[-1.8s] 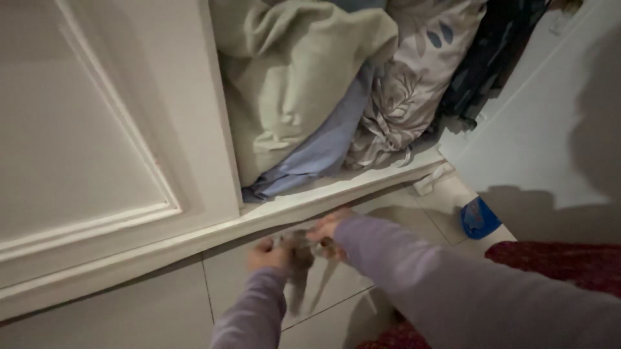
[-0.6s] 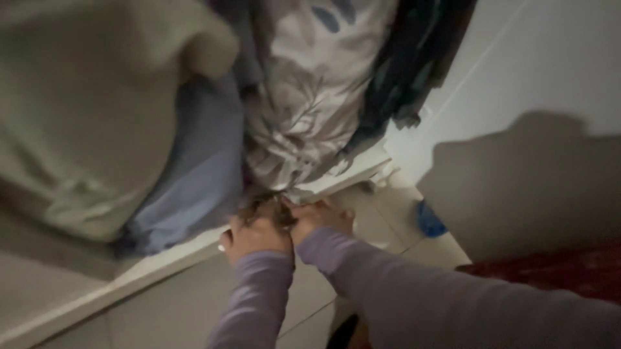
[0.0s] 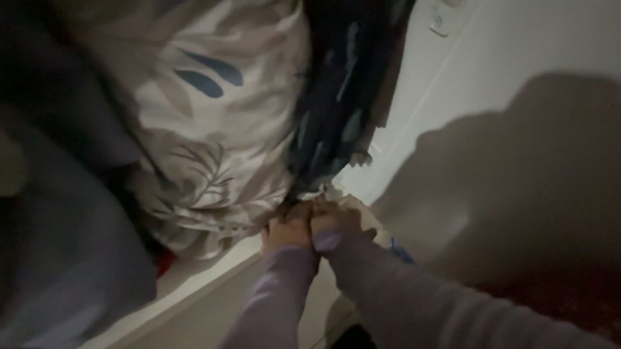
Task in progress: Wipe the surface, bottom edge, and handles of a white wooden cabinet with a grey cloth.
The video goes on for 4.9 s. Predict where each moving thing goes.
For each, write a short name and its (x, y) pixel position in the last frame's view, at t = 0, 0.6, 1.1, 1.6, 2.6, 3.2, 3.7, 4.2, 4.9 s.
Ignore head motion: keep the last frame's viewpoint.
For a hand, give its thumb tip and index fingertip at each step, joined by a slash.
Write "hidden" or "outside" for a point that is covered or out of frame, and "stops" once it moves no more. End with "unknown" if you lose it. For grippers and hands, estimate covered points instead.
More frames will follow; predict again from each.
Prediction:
grey cloth: (306, 202) (327, 204) (329, 208) (374, 239) outside outside outside outside (185, 280)
white cabinet door with metal handle: (505, 155) (505, 155) (505, 155) (505, 155) (505, 155) outside hidden hidden (155, 43)
left hand: (312, 244)/(310, 203) (319, 234)/(326, 206) (334, 255)/(325, 207) (372, 272)/(364, 219) outside outside unknown
right hand: (315, 238)/(314, 206) (330, 240)/(337, 209) (328, 231)/(326, 212) (382, 209)/(383, 225) outside outside unknown

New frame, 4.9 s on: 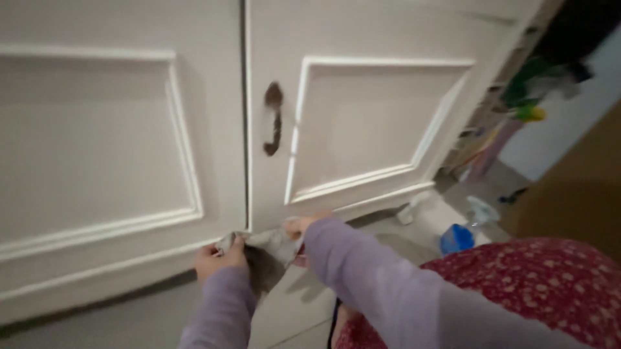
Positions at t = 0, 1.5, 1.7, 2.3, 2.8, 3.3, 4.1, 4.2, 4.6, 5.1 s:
grey cloth: (267, 257) (185, 255) (184, 255) (163, 264) (163, 277) (97, 288) (145, 282) (149, 277) (192, 262) (152, 271)
left hand: (240, 239)/(222, 249) (171, 249)/(170, 256) (171, 250)/(167, 253) (145, 273)/(139, 280) (110, 281)/(102, 311) (147, 266)/(128, 269) (200, 269)/(151, 262) (204, 273)/(154, 258) (218, 275)/(190, 252) (191, 279)/(167, 256)
right hand: (285, 221)/(290, 229) (182, 249)/(181, 248) (191, 249)/(178, 244) (174, 248)/(170, 248) (178, 249)/(173, 241) (198, 263)/(177, 255) (209, 267)/(195, 258) (211, 264)/(198, 256) (213, 268)/(215, 259) (214, 258)/(205, 244)

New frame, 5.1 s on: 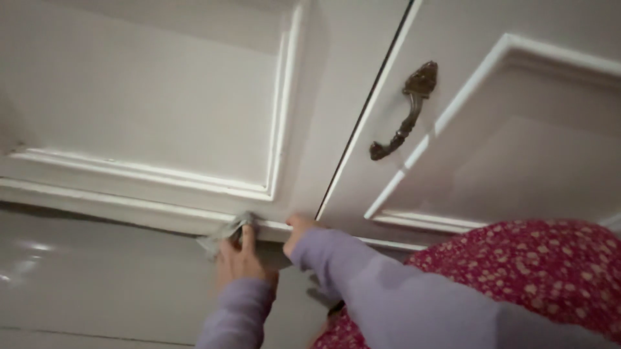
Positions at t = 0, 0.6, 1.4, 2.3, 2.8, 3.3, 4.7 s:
grey cloth: (227, 235) (280, 200) (291, 220) (305, 215) (309, 207) (268, 209) (253, 213)
left hand: (259, 261)/(246, 223) (321, 214)/(311, 183) (315, 220)/(316, 216) (293, 207)/(304, 199) (289, 213)/(302, 202) (256, 198)/(264, 193) (228, 213)/(243, 206)
right hand: (292, 243)/(288, 223) (316, 219)/(316, 201) (313, 219)/(312, 213) (324, 214)/(317, 199) (327, 212)/(315, 197) (342, 221)/(328, 207) (290, 207)/(276, 201)

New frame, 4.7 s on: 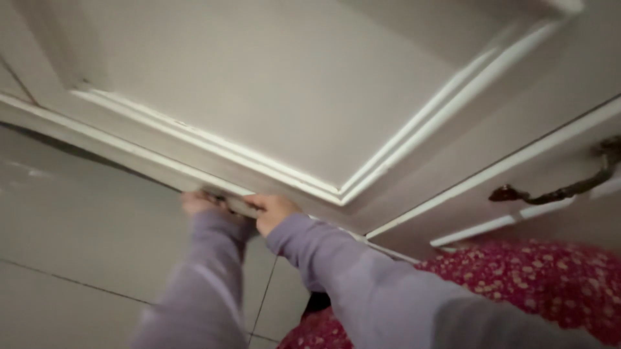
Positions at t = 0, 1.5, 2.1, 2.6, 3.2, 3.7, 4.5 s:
grey cloth: (215, 199) (190, 208) (166, 185) (207, 220) (268, 243) (186, 224) (212, 232)
left hand: (183, 192)/(205, 187) (212, 186)/(197, 182) (200, 172)/(161, 157) (255, 202)/(223, 185) (230, 203)/(239, 193) (204, 190)/(214, 191) (258, 216)/(231, 204)
right hand: (263, 211)/(247, 197) (257, 209)/(239, 190) (272, 210)/(255, 192) (269, 205)/(258, 192) (273, 204)/(260, 194) (271, 221)/(256, 208) (267, 229)/(259, 216)

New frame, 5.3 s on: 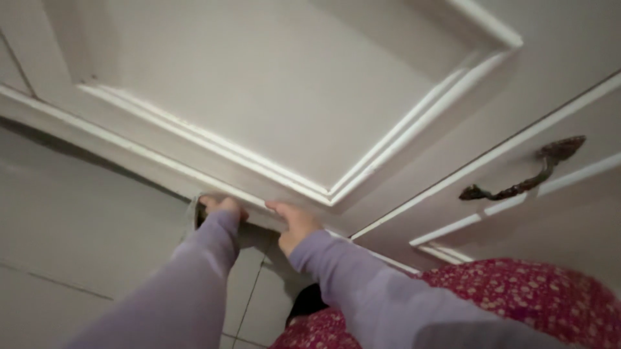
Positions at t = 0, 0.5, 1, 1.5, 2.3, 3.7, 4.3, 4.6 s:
grey cloth: (196, 213) (195, 205) (201, 226) (191, 213) (146, 223) (183, 213) (103, 196) (140, 221)
left hand: (238, 209)/(202, 197) (235, 198)/(198, 189) (250, 200)/(208, 190) (220, 191)/(189, 193) (185, 206)/(151, 188) (224, 213)/(182, 192) (170, 184)/(133, 179) (190, 205)/(155, 192)
right hand: (289, 232)/(268, 202) (284, 230)/(268, 203) (278, 227)/(266, 198) (257, 227)/(235, 202) (255, 233)/(229, 210) (265, 240)/(235, 214) (265, 244)/(237, 219) (270, 249)/(242, 221)

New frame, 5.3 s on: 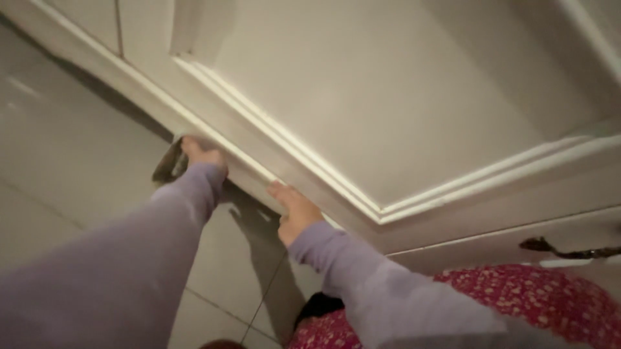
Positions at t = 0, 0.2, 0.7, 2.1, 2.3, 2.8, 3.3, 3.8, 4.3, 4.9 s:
grey cloth: (172, 161) (200, 179) (138, 122) (189, 127) (184, 139) (111, 72) (94, 98) (193, 186) (256, 215) (262, 224)
left hand: (214, 160)/(182, 138) (254, 197)/(235, 160) (190, 120)/(149, 95) (204, 172)/(201, 116) (186, 175)/(176, 121) (132, 108)/(109, 48) (150, 150)/(138, 83) (249, 235)/(234, 170) (308, 249)/(287, 201) (258, 189)/(257, 188)
right hand: (288, 217)/(268, 186) (288, 223)/(272, 192) (293, 219)/(272, 188) (251, 194)/(240, 162) (231, 186)/(215, 153) (190, 153)/(179, 115) (215, 178)/(203, 145) (270, 239)/(262, 203) (303, 235)/(298, 219) (272, 224)/(265, 209)

